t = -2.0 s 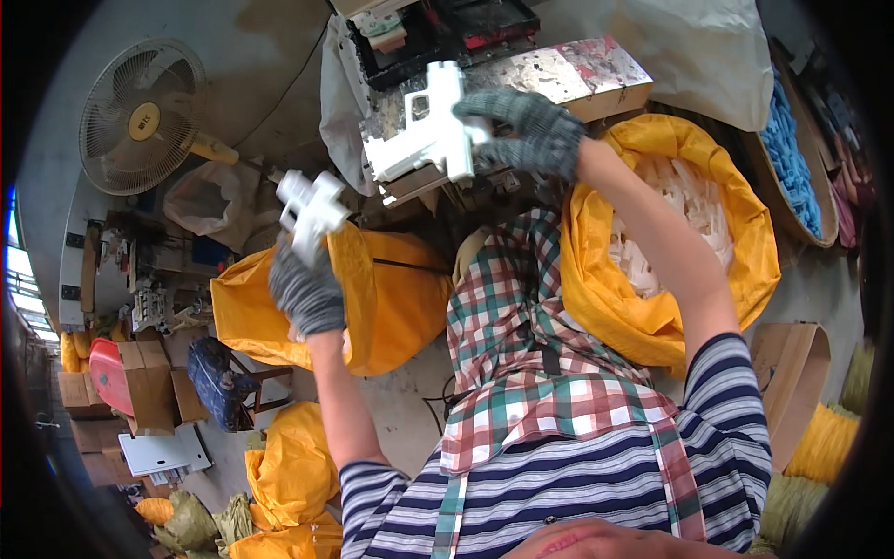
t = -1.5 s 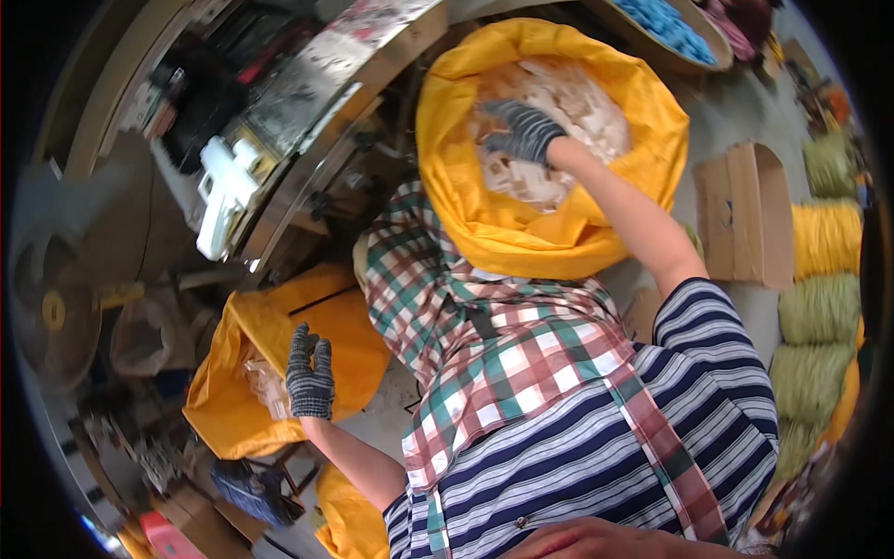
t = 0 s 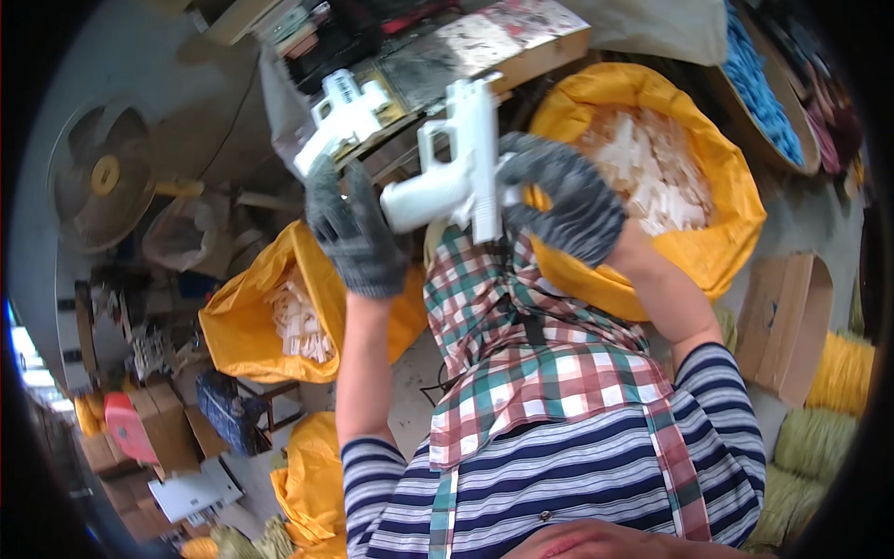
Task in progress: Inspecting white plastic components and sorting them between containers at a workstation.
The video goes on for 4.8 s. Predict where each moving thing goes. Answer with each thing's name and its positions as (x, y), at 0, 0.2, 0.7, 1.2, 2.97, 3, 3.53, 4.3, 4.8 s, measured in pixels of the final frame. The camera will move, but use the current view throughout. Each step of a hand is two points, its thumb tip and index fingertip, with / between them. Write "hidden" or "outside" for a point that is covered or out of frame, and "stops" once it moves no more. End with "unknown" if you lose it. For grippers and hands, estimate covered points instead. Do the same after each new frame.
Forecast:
white plastic toy gun: (344, 119) (343, 118) (257, 305) hidden hidden hidden hidden hidden hidden
white plastic toy gun: (457, 168) (458, 162) (348, 125) (333, 123) (352, 112) (349, 111) hidden hidden hidden
white plastic toy gun: hidden hidden hidden hidden (421, 155) (413, 155) (334, 126) (334, 126) (326, 164)
white plastic toy gun: hidden hidden hidden hidden hidden hidden hidden (608, 154) (434, 115)
left hand: (396, 202)/(356, 164) (343, 151)/(302, 113) (280, 320)/(238, 309) (378, 291)/(362, 262) (326, 146)/(306, 119) (322, 150)/(301, 119) (300, 318)/(266, 301) (307, 197)/(274, 173) (322, 219)/(286, 188)
right hand: (511, 204)/(504, 174) (519, 192)/(506, 142) (384, 109)/(358, 90) (612, 190)/(623, 179) (503, 172)/(482, 114) (495, 174)/(473, 117) (407, 114)/(381, 88) (635, 171)/(632, 149) (512, 135)/(487, 90)

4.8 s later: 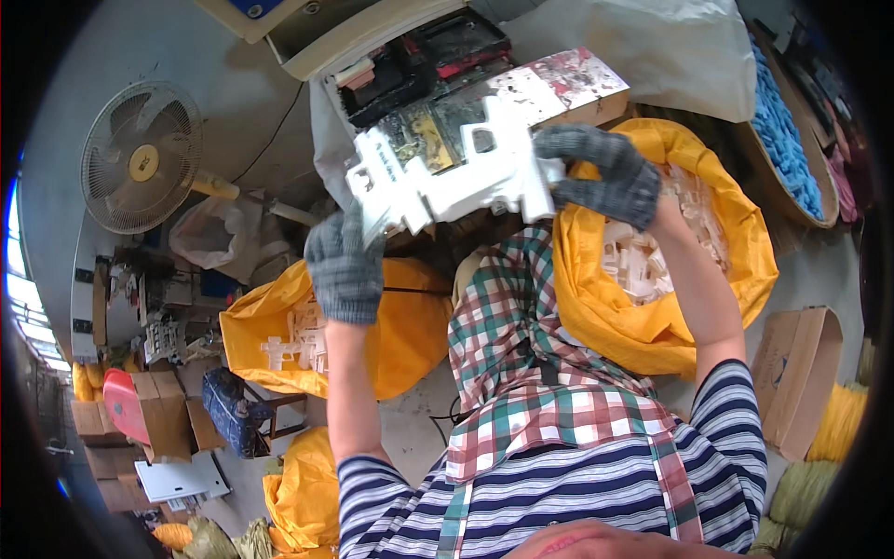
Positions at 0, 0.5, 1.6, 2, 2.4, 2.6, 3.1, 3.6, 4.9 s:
white plastic toy gun: (503, 168) (408, 149) (408, 149) (408, 149) (408, 149) (408, 149) (383, 150) (292, 298) hidden
white plastic toy gun: hidden hidden hidden (655, 231) (562, 283) (603, 250) (602, 270) (475, 191) (441, 156)
yellow sack of white parts: (664, 245) (664, 245) (664, 245) (664, 245) (664, 245) (664, 245) (664, 245) (664, 245) (672, 221)
left hand: (372, 239)/(344, 205) (354, 341)/(325, 315) (511, 308)/(505, 274) (507, 258)/(506, 219) (523, 264)/(524, 242) (399, 233)/(370, 201) (371, 200)/(346, 149) (318, 327)/(270, 318) (534, 309)/(540, 284)
right hand: (555, 188)/(539, 145) (480, 173)/(462, 149) (640, 274)/(626, 263) (655, 246)/(648, 220) (579, 305)/(570, 278) (611, 288)/(609, 255) (613, 308)/(613, 278) (536, 209)/(514, 175) (664, 259)/(664, 240)

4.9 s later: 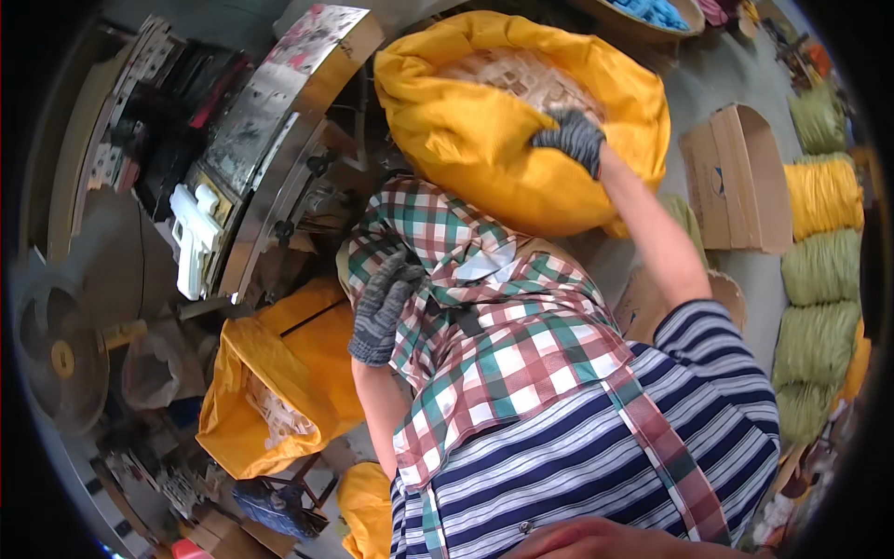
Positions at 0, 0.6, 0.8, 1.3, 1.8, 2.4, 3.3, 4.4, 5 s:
yellow sack of white parts: (520, 119) (504, 142) (488, 139) (516, 189) (536, 213) (550, 191) (540, 197) (526, 192) (516, 191)
left hand: (405, 290)/(402, 261) (453, 210)/(442, 190) (378, 213)/(397, 196) (400, 288)/(384, 248) (387, 320)/(368, 281) (451, 127)/(425, 91) (506, 160)/(521, 111) (587, 142)/(573, 124) (563, 213)/(572, 155)
right hand: (526, 163)/(520, 144) (490, 280)/(464, 254) (553, 173)/(513, 129) (623, 279)/(631, 274) (520, 150)/(504, 134) (437, 110)/(442, 114) (535, 135)/(525, 139) (589, 154)/(577, 141) (629, 203)/(612, 192)

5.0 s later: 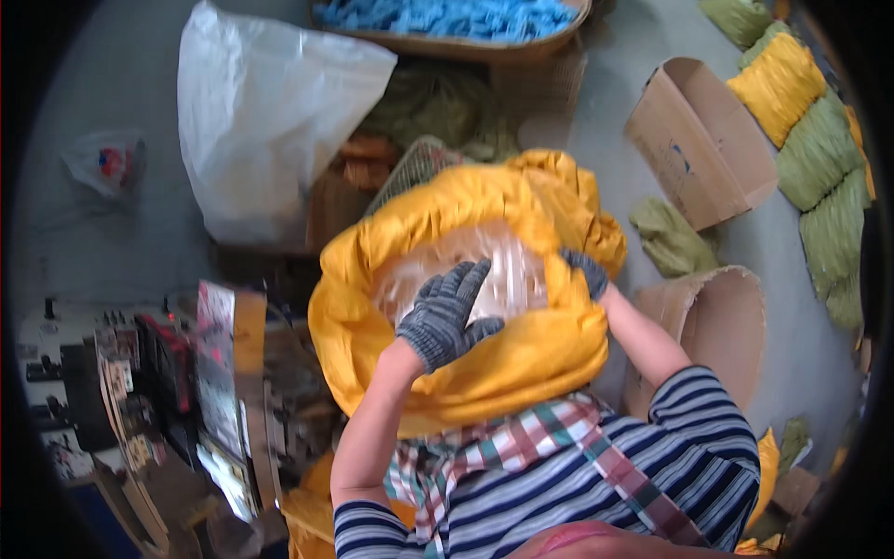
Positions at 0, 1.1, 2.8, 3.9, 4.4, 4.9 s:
yellow sack of white parts: (462, 296) (435, 282) (449, 310) (452, 295) (450, 286) (414, 271)
left hand: (496, 326)/(482, 266) (435, 421)/(429, 400) (399, 375)/(401, 353) (350, 305)/(363, 293) (347, 324)/(353, 309) (337, 336)/(336, 319)
right hand: (565, 251)/(547, 248) (526, 233)/(521, 186) (384, 281)/(343, 278) (505, 228)/(504, 177) (573, 239)/(558, 229) (509, 152)/(491, 155)

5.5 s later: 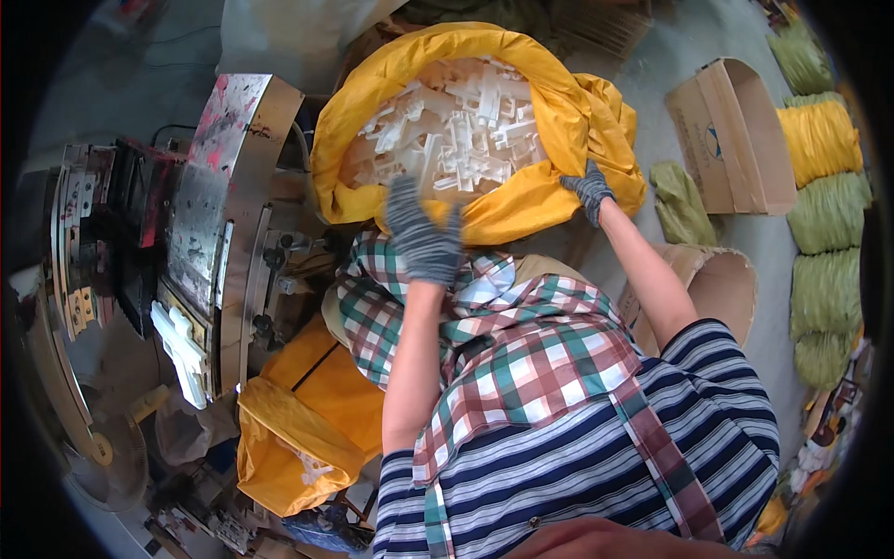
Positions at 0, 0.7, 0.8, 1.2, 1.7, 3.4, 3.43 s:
yellow sack of white parts: (450, 133) (423, 119) (431, 121) (428, 123) (434, 129) (453, 147) (448, 149)
left hand: (447, 206)/(404, 185) (404, 205)/(394, 183) (391, 203)/(384, 184) (423, 211)/(422, 189) (406, 166)/(357, 171) (374, 205)/(378, 196) (368, 207)/(372, 199)
right hand: (561, 172)/(574, 151) (554, 134)/(532, 114) (540, 135)/(522, 113) (535, 136)/(546, 84) (532, 239)/(520, 214) (564, 235)/(566, 211) (558, 237)/(561, 213)

